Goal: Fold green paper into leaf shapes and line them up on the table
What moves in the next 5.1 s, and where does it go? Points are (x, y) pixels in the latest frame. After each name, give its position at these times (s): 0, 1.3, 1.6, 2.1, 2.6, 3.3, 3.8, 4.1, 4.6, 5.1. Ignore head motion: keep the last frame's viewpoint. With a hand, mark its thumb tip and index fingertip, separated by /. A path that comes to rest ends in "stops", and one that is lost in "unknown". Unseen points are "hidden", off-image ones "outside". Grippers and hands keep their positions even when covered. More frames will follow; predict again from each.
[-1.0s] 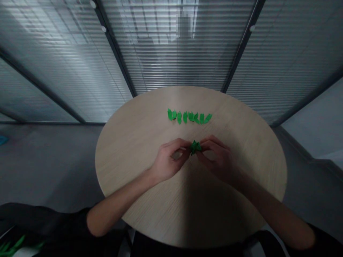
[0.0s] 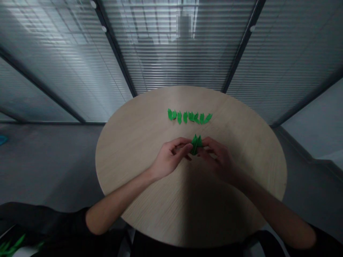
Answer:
left hand: (195, 147)/(196, 148) (195, 149)/(192, 154) (194, 148)/(193, 154) (194, 148)/(188, 144) (196, 150)/(188, 145) (193, 150)/(189, 146) (195, 154)/(192, 151) (194, 153)/(189, 151) (196, 151)/(189, 148) (194, 151)/(190, 148)

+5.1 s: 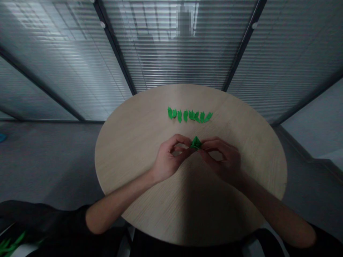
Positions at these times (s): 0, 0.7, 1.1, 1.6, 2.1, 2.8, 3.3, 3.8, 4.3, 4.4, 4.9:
left hand: (194, 149)/(190, 147) (191, 149)/(189, 153) (196, 153)/(194, 148) (196, 148)/(189, 150) (198, 147)/(192, 148) (191, 140)/(188, 142) (196, 148)/(189, 147) (196, 147)/(188, 148) (194, 146)/(187, 145) (193, 146)/(187, 144) (200, 157)/(195, 149)
right hand: (201, 151)/(200, 151) (200, 152)/(199, 143) (199, 151)/(199, 150) (194, 156)/(193, 157) (198, 147)/(195, 153) (198, 144)/(197, 154) (198, 144)/(197, 152) (196, 148)/(196, 154) (195, 151)/(196, 149) (198, 149)/(196, 149) (197, 152)/(200, 154)

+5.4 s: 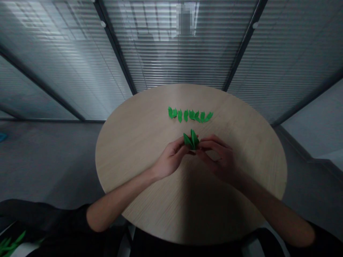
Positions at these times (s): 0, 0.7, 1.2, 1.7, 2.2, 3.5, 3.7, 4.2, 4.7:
green folded paper: (192, 141) (195, 141) (196, 139) (198, 140) (197, 143) (199, 148) (198, 147) (197, 143) (194, 144)
left hand: (193, 145)/(199, 146) (191, 144)/(190, 145) (196, 146)/(193, 145) (194, 145)/(187, 146) (194, 151)/(185, 147) (193, 156)/(193, 149) (192, 157)/(194, 149) (193, 151)/(193, 148) (195, 153)/(193, 151)
right hand: (198, 151)/(196, 151) (200, 145)/(202, 145) (197, 147)/(198, 152) (197, 147)/(199, 147) (197, 150)/(198, 152) (199, 155)/(201, 158) (199, 155)/(200, 157) (196, 153)/(198, 155) (198, 152)/(197, 152)

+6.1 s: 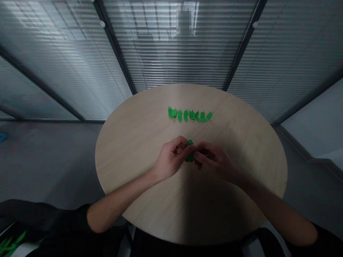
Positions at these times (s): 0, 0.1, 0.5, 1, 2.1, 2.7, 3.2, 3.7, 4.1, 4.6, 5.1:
green folded paper: (190, 151) (190, 153) (192, 153) (191, 153) (191, 149) (190, 156) (188, 155) (192, 143) (194, 142) stops
left hand: (196, 147)/(188, 152) (194, 145)/(187, 153) (193, 146)/(187, 154) (191, 143)/(186, 153) (195, 144)/(188, 155) (194, 141)/(191, 166) (192, 139)/(187, 158) (195, 145)/(193, 158) (194, 145)/(190, 152) (195, 146)/(190, 147) (194, 147)/(191, 145)
right hand: (193, 154)/(193, 157) (192, 156)/(192, 160) (186, 163)/(189, 167) (186, 161)/(189, 170) (187, 158)/(189, 167) (188, 161)/(193, 171) (187, 158)/(189, 169) (195, 145)/(195, 160) (196, 145)/(196, 157) (197, 145)/(196, 156) (198, 142)/(197, 152)

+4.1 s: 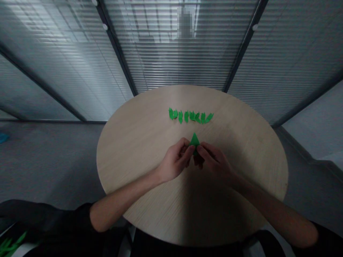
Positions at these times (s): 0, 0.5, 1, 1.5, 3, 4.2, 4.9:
left hand: (195, 146)/(190, 154) (196, 147)/(191, 149) (194, 149)/(192, 147) (194, 148)/(193, 146) (196, 148)/(191, 144) (196, 145)/(190, 146) (196, 151)/(194, 148)
right hand: (196, 146)/(196, 158) (197, 146)/(197, 157) (198, 143)/(197, 154) (199, 143)/(196, 154) (197, 145)/(197, 152) (199, 142)/(198, 152) (195, 147)/(195, 150)

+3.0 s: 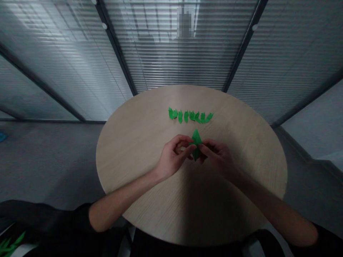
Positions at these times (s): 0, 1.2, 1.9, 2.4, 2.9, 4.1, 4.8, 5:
left hand: (196, 148)/(191, 144) (196, 144)/(189, 146) (196, 151)/(194, 147) (193, 144)/(192, 148) (196, 146)/(188, 138) (201, 152)/(196, 156) (203, 153)/(200, 160) (204, 152)/(201, 158)

